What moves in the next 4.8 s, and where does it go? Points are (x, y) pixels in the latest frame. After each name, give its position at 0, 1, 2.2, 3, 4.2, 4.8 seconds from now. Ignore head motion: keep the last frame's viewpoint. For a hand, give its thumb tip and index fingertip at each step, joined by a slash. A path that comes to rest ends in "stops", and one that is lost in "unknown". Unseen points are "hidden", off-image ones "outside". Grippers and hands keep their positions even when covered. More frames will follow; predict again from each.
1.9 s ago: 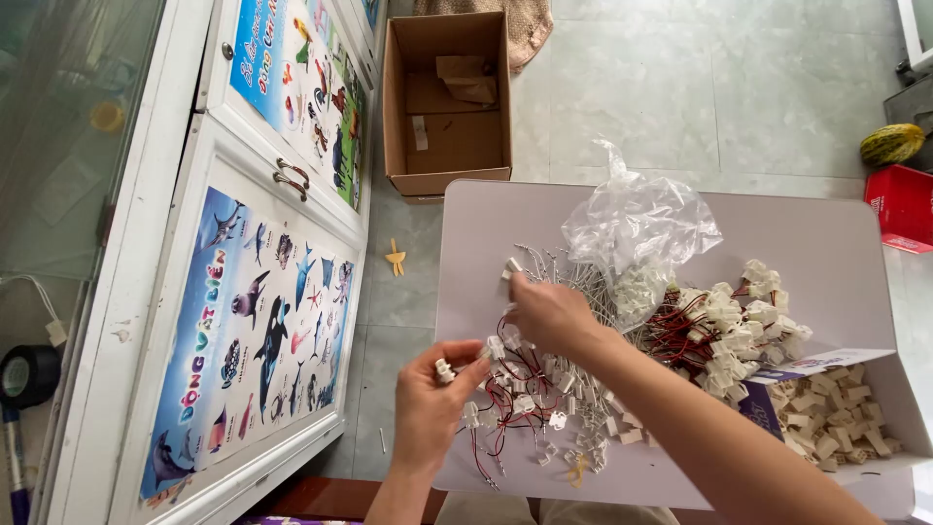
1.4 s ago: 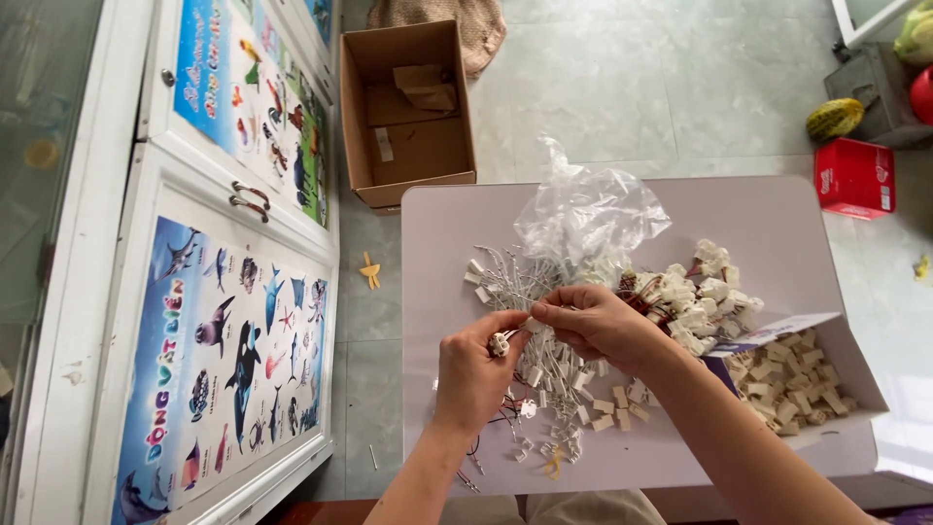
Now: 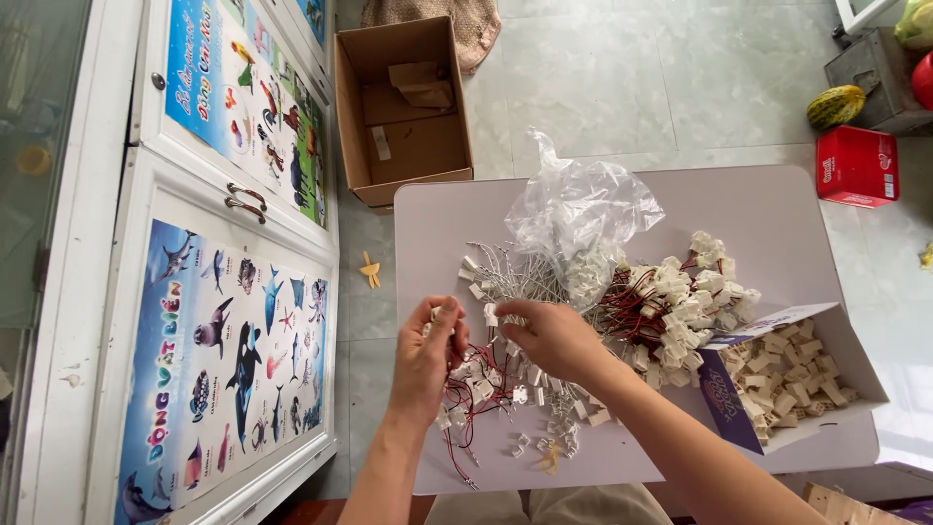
bunch of white connectors with red and black wires: (434, 324) hidden (477, 361) (457, 324) (466, 344) (427, 338)
left hand: (449, 301)/(459, 316) (543, 365)/(540, 354) (526, 354)/(519, 348) (500, 319)/(496, 316) (495, 333)/(494, 331) (461, 325)/(467, 323)
right hand: (501, 326)/(501, 316) (546, 321)/(530, 338) (539, 340)/(535, 361) (541, 304)/(519, 327) (535, 316)/(496, 319) (485, 325)/(484, 326)

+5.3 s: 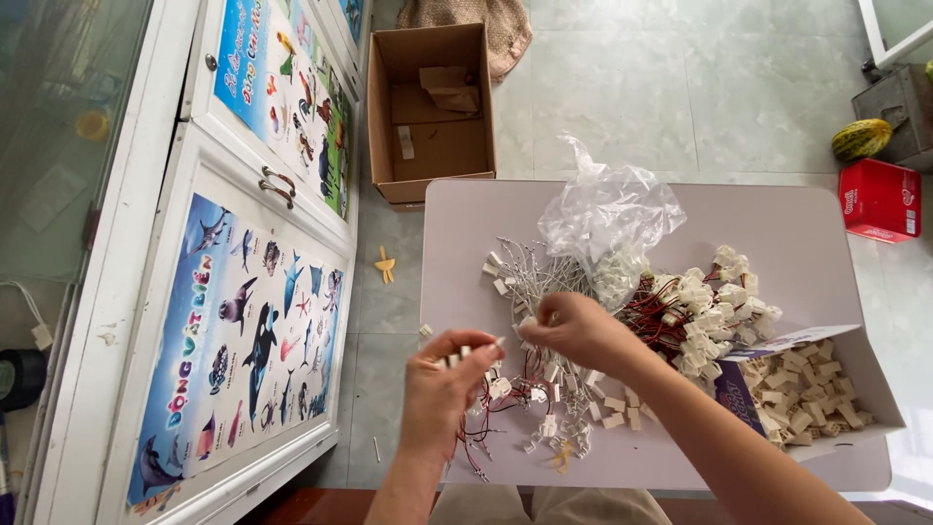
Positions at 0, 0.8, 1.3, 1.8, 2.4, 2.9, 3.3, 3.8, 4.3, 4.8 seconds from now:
bunch of white connectors with red and black wires: (455, 357) (484, 364) (505, 369) (484, 360) (483, 354) (456, 334) (434, 359) (470, 359) (481, 356) (482, 357)
handful of small beige plastic caps: hidden hidden hidden (560, 360) (530, 363) (523, 338) hidden hidden hidden hidden
white wired connector: hidden hidden hidden hidden hidden hidden hidden (518, 361) (540, 349) (538, 348)
left hand: (491, 353)/(493, 347) (551, 371)/(548, 361) (548, 370)/(539, 323) (517, 361)/(519, 354) (511, 349)/(498, 351) (489, 322)/(490, 318) (451, 334)/(456, 333) (500, 349)/(504, 354) (519, 346)/(521, 353) (522, 346)/(523, 349)
right hand: (522, 337)/(544, 335) (563, 335)/(570, 354) (538, 346)/(544, 360) (564, 335)/(523, 328) (519, 333)/(495, 321) (509, 304)/(482, 306) (474, 356)/(473, 344) (520, 376)/(528, 360) (562, 341)/(545, 356) (544, 346)/(520, 347)

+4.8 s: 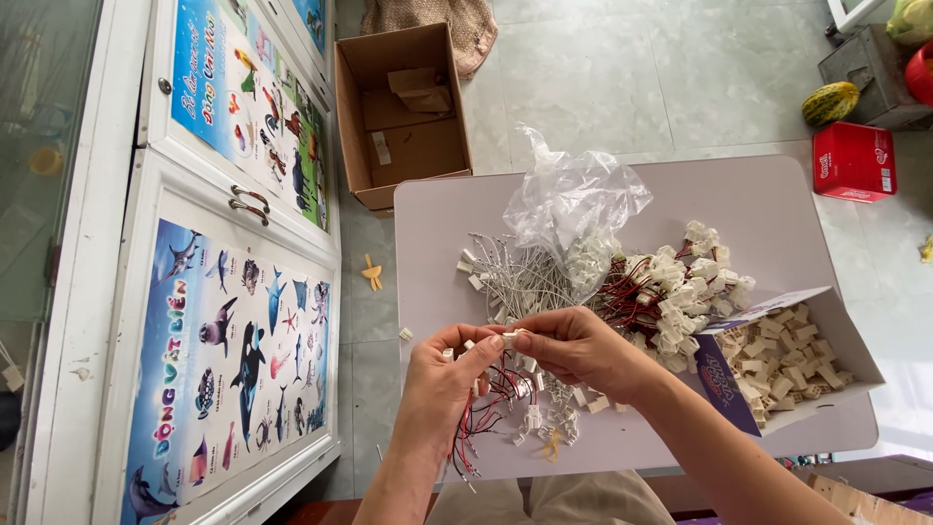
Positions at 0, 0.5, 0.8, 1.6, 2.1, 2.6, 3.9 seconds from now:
bunch of white connectors with red and black wires: (456, 354) (447, 338) (451, 353) (450, 364) (480, 370) (496, 368) hidden
white wired connector: (512, 340) (506, 322) (478, 333) (470, 353) hidden hidden hidden
left hand: (495, 339)/(497, 342) (500, 328)/(499, 315) (453, 326)/(464, 332) (454, 331)/(463, 345) (510, 350)/(509, 356) (532, 344)/(533, 352) (540, 356)/(522, 338)
right hand: (517, 336)/(496, 341) (520, 321)/(503, 334) (543, 321)/(503, 310) (508, 329)/(490, 314) (535, 327)/(542, 325) (552, 324)/(546, 346) (535, 312)/(524, 325)

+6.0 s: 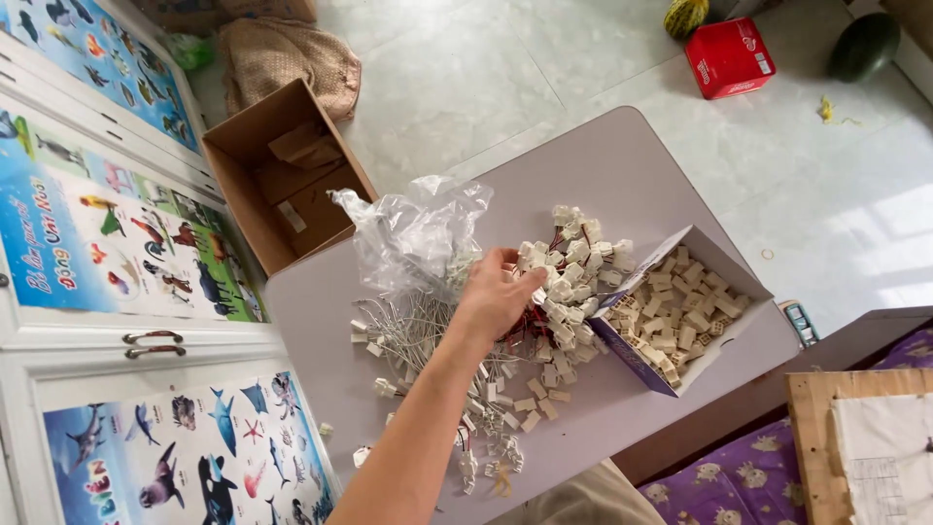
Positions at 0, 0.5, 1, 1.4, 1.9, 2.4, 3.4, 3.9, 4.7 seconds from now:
bunch of white connectors with red and black wires: (531, 283) (561, 312) stops
white wired connector: (383, 386) (383, 386) (383, 386) (383, 386) (412, 412) (446, 441) (362, 439) (383, 475) (400, 489)
left hand: (544, 269)/(521, 259) (530, 273)/(520, 239) (291, 466)/(311, 430) (328, 458)/(320, 447) (359, 469)/(362, 453) (418, 458)/(424, 450) (381, 453)/(382, 439) (412, 449)/(408, 445) (431, 472)/(439, 457)

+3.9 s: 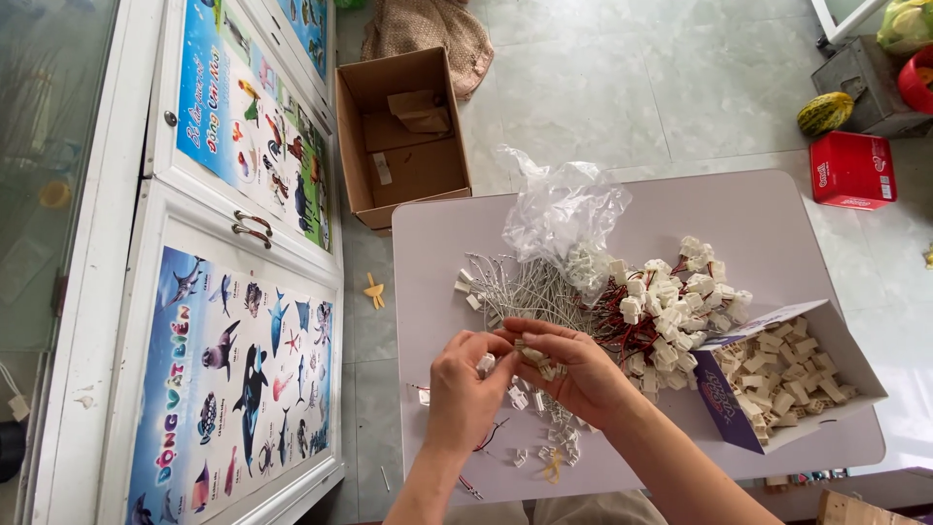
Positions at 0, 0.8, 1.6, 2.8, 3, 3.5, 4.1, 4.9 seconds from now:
handful of small beige plastic caps: (542, 362) hidden hidden hidden hidden hidden hidden (529, 399)
white wired connector: (485, 362) (496, 379) (494, 361) (488, 361) (493, 363) (493, 362) (465, 351) hidden
white wired connector: hidden (547, 379) (556, 363) (557, 358) (559, 357) (553, 358) (484, 345) hidden
left hand: (513, 350)/(508, 346) (525, 374)/(532, 366) (535, 368)/(512, 354) (530, 362)/(504, 348) (533, 361)/(506, 349) (537, 362)/(509, 350) (499, 353)/(498, 326) (500, 384)/(500, 370)
right hand: (538, 338)/(513, 324) (542, 390)/(536, 382) (565, 360)/(565, 380) (566, 356)/(567, 372) (567, 355)/(565, 370) (560, 357)/(560, 378) (522, 406)/(497, 369) (533, 364)/(496, 358)

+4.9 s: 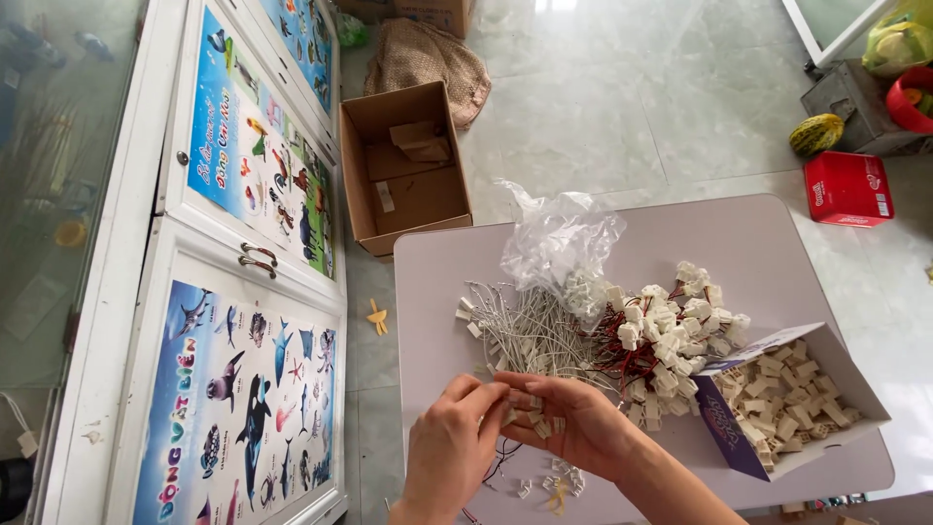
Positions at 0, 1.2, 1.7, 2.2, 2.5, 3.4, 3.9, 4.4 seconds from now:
handful of small beige plastic caps: (534, 417) hidden hidden hidden hidden (534, 389) hidden hidden
white wired connector: hidden hidden (444, 414) (457, 405) (463, 396) (479, 399) (425, 391) (465, 398)
white wired connector: hidden (450, 402) (497, 390) (503, 388) (484, 380) hidden hidden hidden
left hand: (504, 403)/(504, 388) (440, 430)/(445, 412) (479, 398)/(464, 381) (499, 394)/(483, 386) (504, 389)/(489, 357) (502, 387)/(495, 380) (449, 384)/(445, 377) (490, 393)/(486, 378)
right hand: (537, 382)/(500, 376) (445, 404)/(463, 403) (503, 382)/(500, 399) (510, 382)/(509, 402) (502, 378)/(506, 398) (517, 375)/(496, 351) (499, 375)/(479, 361) (508, 383)/(510, 388)

